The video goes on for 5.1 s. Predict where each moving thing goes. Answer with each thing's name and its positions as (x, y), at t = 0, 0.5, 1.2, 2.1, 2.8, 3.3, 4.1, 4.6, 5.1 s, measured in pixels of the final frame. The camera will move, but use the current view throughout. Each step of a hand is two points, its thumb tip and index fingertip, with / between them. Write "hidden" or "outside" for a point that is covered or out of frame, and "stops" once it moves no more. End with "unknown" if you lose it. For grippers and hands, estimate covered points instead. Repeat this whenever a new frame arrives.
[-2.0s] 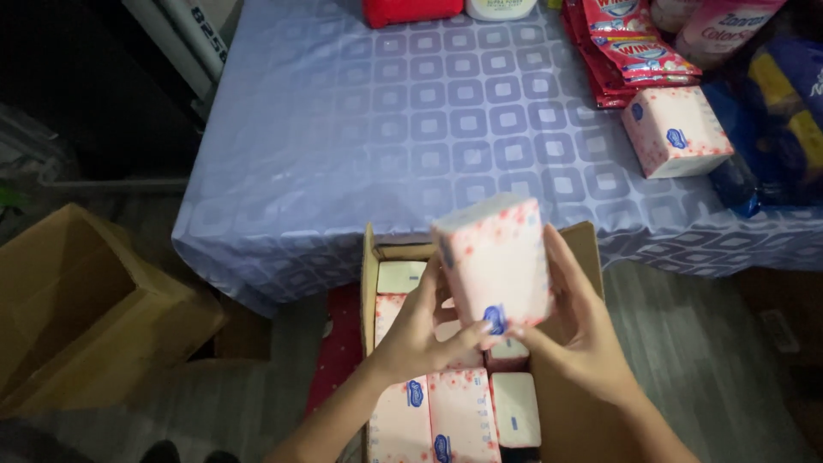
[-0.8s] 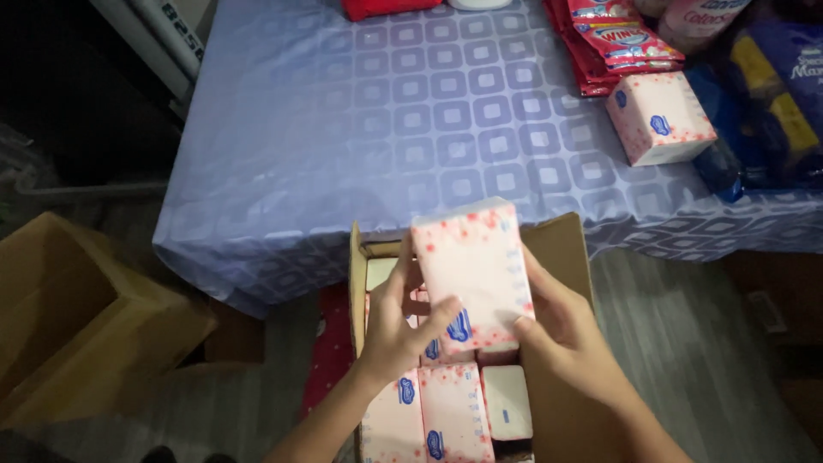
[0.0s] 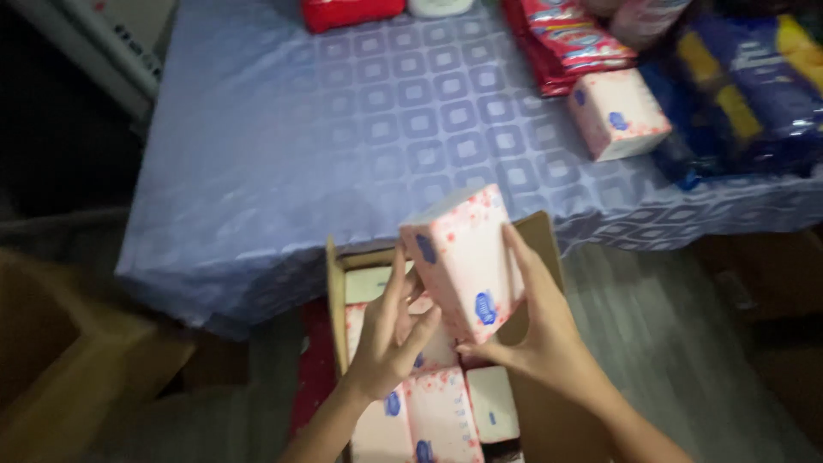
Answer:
pink floral tissue pack: (463, 264) (538, 201) (562, 118) (561, 126) stops
pink floral tissue pack: (442, 419) (442, 419) (442, 419) (442, 419) (436, 417) (462, 352) (490, 279) (527, 277) (450, 273)
left hand: (432, 308)/(397, 239) (438, 301)/(422, 245) (439, 293)/(433, 250) (429, 295)/(431, 276) (434, 308)/(439, 291) (416, 303)/(424, 261) (434, 341)/(417, 242) (489, 390)/(506, 323) (432, 315)/(407, 253)
right hand: (460, 349)/(514, 227) (525, 265)/(574, 191) (551, 157)/(586, 128) (474, 364)/(442, 322) (448, 417)/(410, 379) (481, 322)/(456, 285) (496, 346)/(528, 241) (593, 289)/(519, 261) (465, 377)/(494, 272)

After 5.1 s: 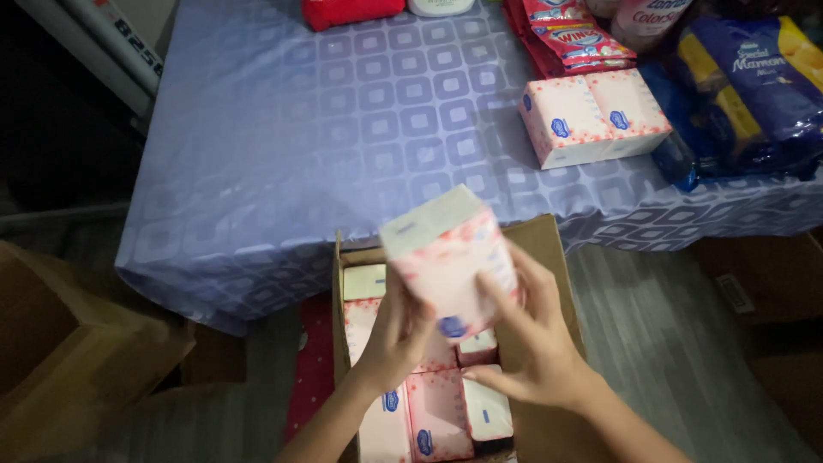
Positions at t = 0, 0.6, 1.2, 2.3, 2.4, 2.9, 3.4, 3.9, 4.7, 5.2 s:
pink floral tissue pack: (450, 264) (440, 292) (462, 273) (500, 285) (487, 294) (476, 281) (479, 253) (487, 54) (499, 48) (495, 58)
left hand: (434, 308)/(411, 247) (392, 271)/(435, 259) (432, 297)/(422, 241) (459, 321)/(445, 251) (458, 323)/(416, 239) (435, 308)/(417, 239) (427, 266)/(418, 225) (456, 89)/(420, 69) (484, 59)/(503, 76) (491, 69)/(502, 85)
right hand: (464, 370)/(495, 266) (471, 372)/(462, 353) (477, 367)/(506, 257) (520, 357)/(546, 250) (504, 365)/(527, 251) (489, 349)/(524, 258) (501, 316)/(513, 241) (483, 107)/(510, 46) (488, 74)/(521, 57) (498, 81)/(508, 71)

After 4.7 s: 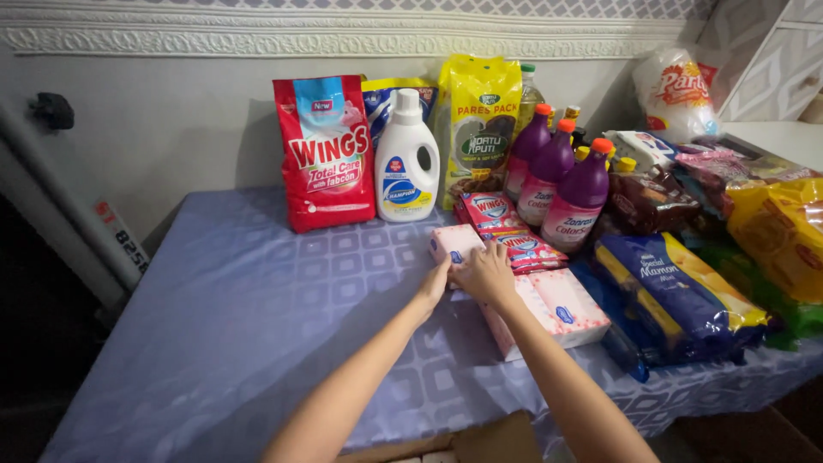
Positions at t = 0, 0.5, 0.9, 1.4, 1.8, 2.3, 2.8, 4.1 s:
pink floral tissue pack: (458, 250) (455, 256) (441, 255) (440, 240) (443, 231) (450, 242) stops
left hand: (446, 255)/(463, 268) (452, 264)/(463, 274) (405, 246)/(386, 242) (429, 254)/(415, 226) (430, 241)/(415, 214) (446, 334)/(445, 309) outside outside/(384, 447)
right hand: (450, 271)/(477, 256) (459, 275)/(467, 265) (457, 267)/(452, 254) (462, 258)/(453, 236) (458, 267)/(458, 236) (468, 371)/(457, 340) outside outside/(462, 423)

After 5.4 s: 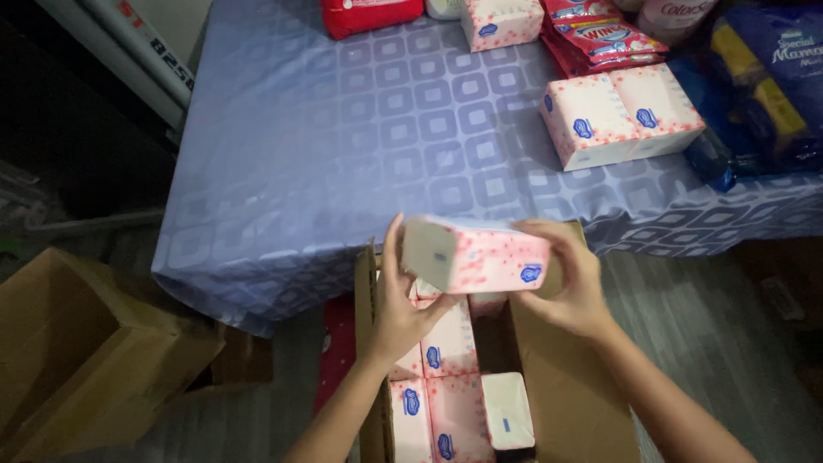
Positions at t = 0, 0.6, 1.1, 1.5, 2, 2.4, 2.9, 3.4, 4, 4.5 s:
pink floral tissue pack: (476, 257) (492, 283) (494, 285) (473, 274) (487, 281) (484, 279) (481, 260) (484, 269) (474, 232) (470, 154)
left hand: (464, 293)/(405, 220) (471, 320)/(417, 229) (444, 277)/(458, 252) (446, 315)/(407, 223) (407, 266)/(444, 260) (414, 265)/(433, 240) (408, 257)/(448, 257) (423, 263)/(442, 258) (425, 252)/(434, 257) (450, 199)/(433, 161)
right hand: (515, 288)/(524, 232) (507, 289)/(556, 244) (507, 321)/(528, 254) (501, 308)/(505, 242) (517, 292)/(527, 223) (535, 269)/(525, 229) (521, 292)/(530, 229) (532, 285)/(518, 268) (523, 258)/(537, 190) (511, 177)/(508, 129)

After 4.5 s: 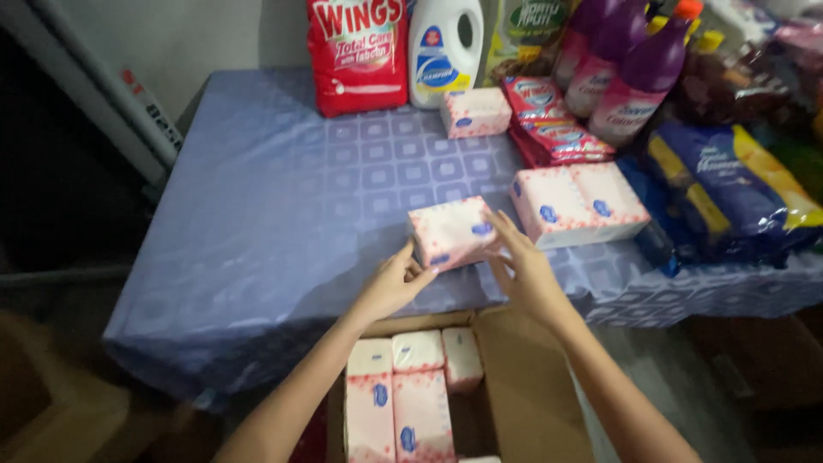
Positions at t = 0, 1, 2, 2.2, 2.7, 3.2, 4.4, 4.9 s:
pink floral tissue pack: (455, 233) (481, 135) (477, 158) stops
pink floral tissue pack: (478, 459) (478, 459) (478, 459) (478, 459) outside (438, 400) (438, 373) (443, 371)
left hand: (434, 272)/(418, 235) (465, 174)/(460, 151) (427, 355)/(428, 324) (416, 387)/(416, 353) (410, 401)/(411, 372) (433, 462)/(429, 363) (408, 400)/(400, 346) (423, 406)/(395, 344)
right hand: (491, 256)/(489, 212) (491, 158)/(486, 132) (450, 344)/(437, 314) (435, 388)/(423, 366) outside (512, 444)/(466, 367) (475, 393)/(473, 339) (479, 398)/(504, 319)

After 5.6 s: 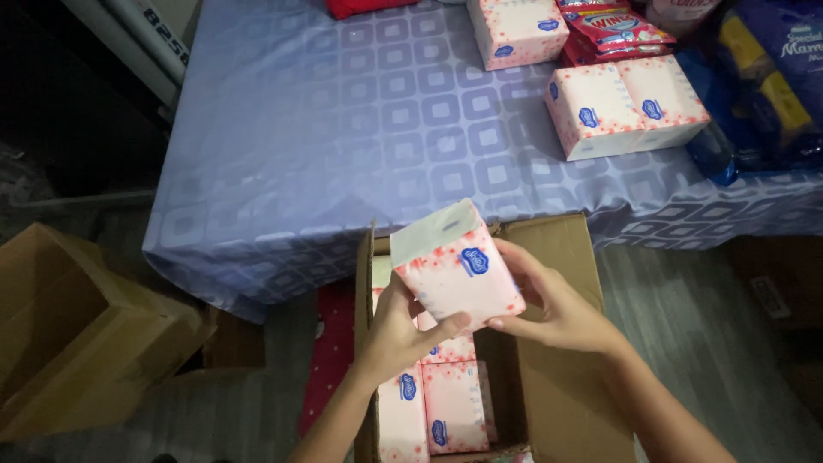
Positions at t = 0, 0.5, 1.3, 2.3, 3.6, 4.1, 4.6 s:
pink floral tissue pack: (457, 269) (494, 264) (464, 277) (503, 158) (528, 74) stops
left hand: (466, 321)/(439, 262) (464, 313)/(435, 243) (439, 297)/(411, 241) (478, 160)/(460, 140) (504, 57)/(473, 83) (500, 56)/(479, 77) (498, 117)/(489, 109)
right hand: (492, 329)/(485, 243) (542, 271)/(540, 206) (536, 322)/(516, 309) (558, 159)/(565, 116) (578, 150)/(595, 108) (573, 144)/(596, 96) (576, 173)/(592, 130)

